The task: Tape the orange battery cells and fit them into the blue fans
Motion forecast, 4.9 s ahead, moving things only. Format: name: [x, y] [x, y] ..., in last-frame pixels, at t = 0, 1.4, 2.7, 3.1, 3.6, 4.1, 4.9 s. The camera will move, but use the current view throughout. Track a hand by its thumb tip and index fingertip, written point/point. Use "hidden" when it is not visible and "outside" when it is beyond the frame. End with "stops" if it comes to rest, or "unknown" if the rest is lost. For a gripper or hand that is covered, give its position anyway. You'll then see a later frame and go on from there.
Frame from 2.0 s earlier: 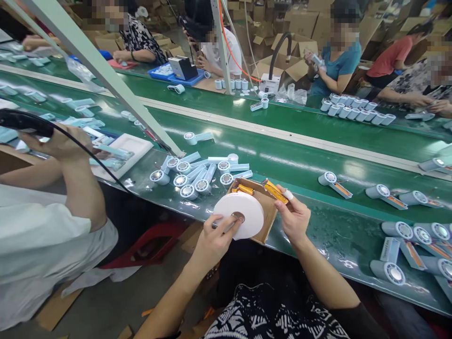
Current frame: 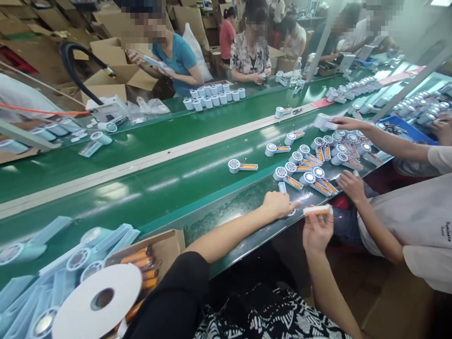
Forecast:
white tape roll: [100, 299] [100, 299] outside outside [83, 328] [113, 307] [91, 330]
orange battery cell: [318, 211] [222, 172] [239, 161] stops
orange battery cell: hidden hidden hidden [75, 294] outside [102, 282] [190, 179]
light blue handheld fan: [284, 196] [216, 172] [235, 159] stops
left hand: [297, 206]/[285, 202] [214, 169]/[211, 167] outside outside/[68, 338] outside/[122, 308] [140, 308]/[154, 281] [135, 320]/[155, 286]
right hand: [308, 214]/[320, 205] [219, 174]/[215, 172] outside/[143, 337] [140, 263]/[139, 262] [116, 279]/[131, 276] [151, 254]/[158, 238] [205, 183]/[209, 170]

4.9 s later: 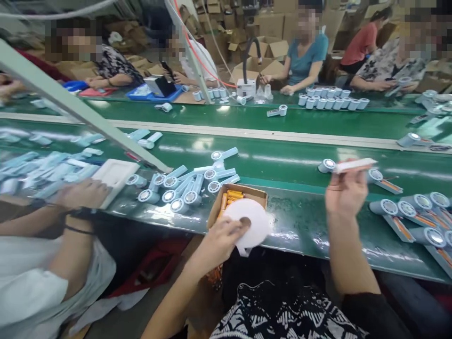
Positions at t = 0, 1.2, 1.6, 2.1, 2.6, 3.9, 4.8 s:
white tape roll: [246, 223] [261, 193] [261, 193] [261, 193] [261, 193] [174, 214] [217, 223]
orange battery cell: [353, 167] [331, 174] [321, 176] [323, 179] [311, 175] [351, 172] [351, 172]
light blue handheld fan: hidden [305, 178] [309, 177] [313, 179] [310, 169] [342, 169] [342, 169]
left hand: [230, 235]/[249, 224] [285, 178]/[291, 181] [293, 179]/[296, 183] [303, 184]/[305, 184] [309, 168]/[311, 169] [188, 234]/[186, 219] [211, 238]/[223, 227]
right hand: [336, 175]/[338, 166] [318, 182]/[322, 177] [311, 182]/[310, 174] [314, 185]/[313, 178] [306, 184]/[306, 181] [221, 267]/[230, 265] [249, 209]/[244, 204]

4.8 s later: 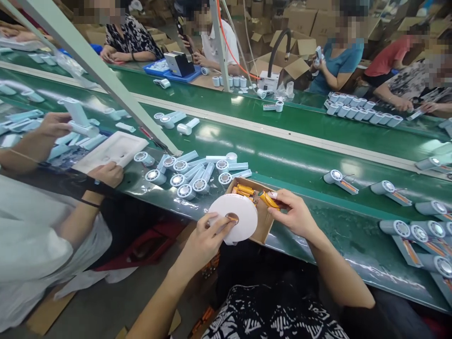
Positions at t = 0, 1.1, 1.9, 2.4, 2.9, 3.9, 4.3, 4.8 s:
white tape roll: [233, 218] [237, 205] [237, 205] [237, 205] [237, 205] [225, 201] [224, 200] [229, 203]
orange battery cell: [270, 201] [333, 200] [343, 179] [311, 171] [315, 173] [326, 179] stops
light blue handheld fan: hidden hidden [312, 165] [313, 166] [313, 166] [319, 172] stops
left hand: [221, 231]/[235, 223] [223, 189]/[230, 182] [285, 170]/[291, 173] [300, 168]/[298, 168] [293, 171]/[298, 166] [221, 219]/[228, 203] [222, 217]/[225, 205] [219, 221]/[229, 208]
right hand: [268, 209]/[263, 203] [331, 200]/[338, 189] [335, 184]/[341, 177] [303, 178]/[301, 174] [300, 170]/[301, 167] [244, 231]/[243, 219] [244, 236]/[246, 229] [259, 216]/[261, 193]

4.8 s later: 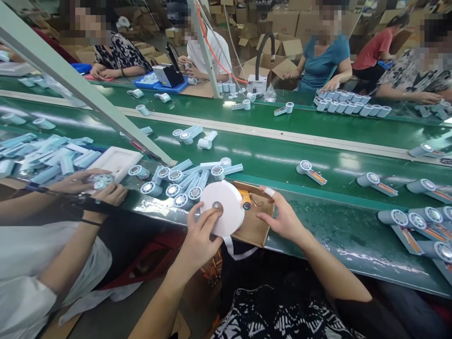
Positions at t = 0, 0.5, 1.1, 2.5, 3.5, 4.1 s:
white tape roll: [222, 209] [234, 221] [248, 217] [255, 196] stops
orange battery cell: hidden [284, 205] [277, 206] [376, 203] [303, 167] [312, 174]
light blue handheld fan: hidden hidden hidden [274, 156] [295, 165] [303, 171]
left hand: [214, 228]/[223, 214] [221, 234]/[235, 224] [232, 229]/[250, 222] [257, 168]/[262, 166] unknown
right hand: [254, 219]/[253, 196] [278, 202]/[277, 193] [274, 215]/[265, 197] [365, 211]/[376, 206] [298, 171]/[295, 171] [302, 176]/[300, 174]

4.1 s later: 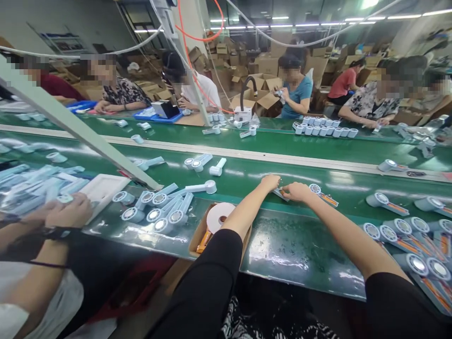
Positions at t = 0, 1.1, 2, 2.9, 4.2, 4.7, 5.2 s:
white tape roll: [221, 218] [95, 246] [187, 256] [200, 242] [207, 231] stops
orange battery cell: [282, 192] [338, 200] stops
orange battery cell: hidden hidden [195, 236] [246, 227] [293, 199] [275, 187] [276, 193]
light blue handheld fan: [278, 189] [313, 195] stops
left hand: [281, 187]/[278, 183] [98, 249]/[111, 238] [183, 248]/[185, 237] [202, 231]/[201, 218] [255, 187]/[264, 188] [269, 186]/[270, 188] [272, 186]/[274, 188]
right hand: [281, 194]/[280, 191] [207, 280]/[208, 280] [215, 244]/[215, 233] [260, 226]/[254, 213] [295, 197]/[295, 190] [275, 191]/[275, 188] [276, 198]/[275, 193]

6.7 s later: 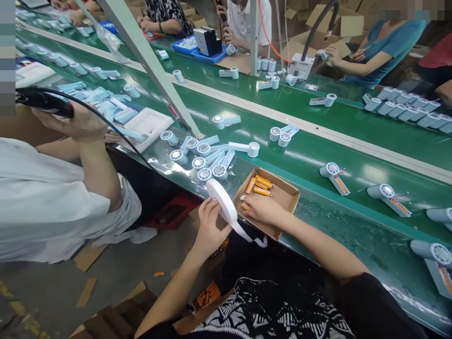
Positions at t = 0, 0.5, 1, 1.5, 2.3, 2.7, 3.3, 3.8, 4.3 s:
white tape roll: [222, 201] [242, 211] [263, 208] [274, 203] [279, 185] [279, 185] [279, 185] [261, 187] [238, 187]
orange battery cell: [246, 204] [286, 191] [288, 197] [378, 168] [381, 200] [343, 156] [340, 162] [337, 166] [337, 166]
light blue handheld fan: hidden hidden hidden hidden [313, 160] [318, 161] [321, 160] [329, 161] [329, 161]
left hand: [230, 219]/[226, 206] [236, 223]/[245, 216] [248, 218]/[263, 215] [255, 220]/[267, 210] [305, 157]/[304, 161] [306, 163]/[307, 164] [319, 157]/[318, 157] [251, 205]/[257, 193] [223, 207]/[231, 189]
right hand: [247, 211]/[245, 208] [284, 195]/[290, 185] [281, 206]/[277, 189] [364, 175]/[379, 166] [371, 203]/[383, 201] [337, 158]/[335, 154] [317, 164]/[317, 163] [317, 185]/[313, 179] [248, 246]/[248, 249]

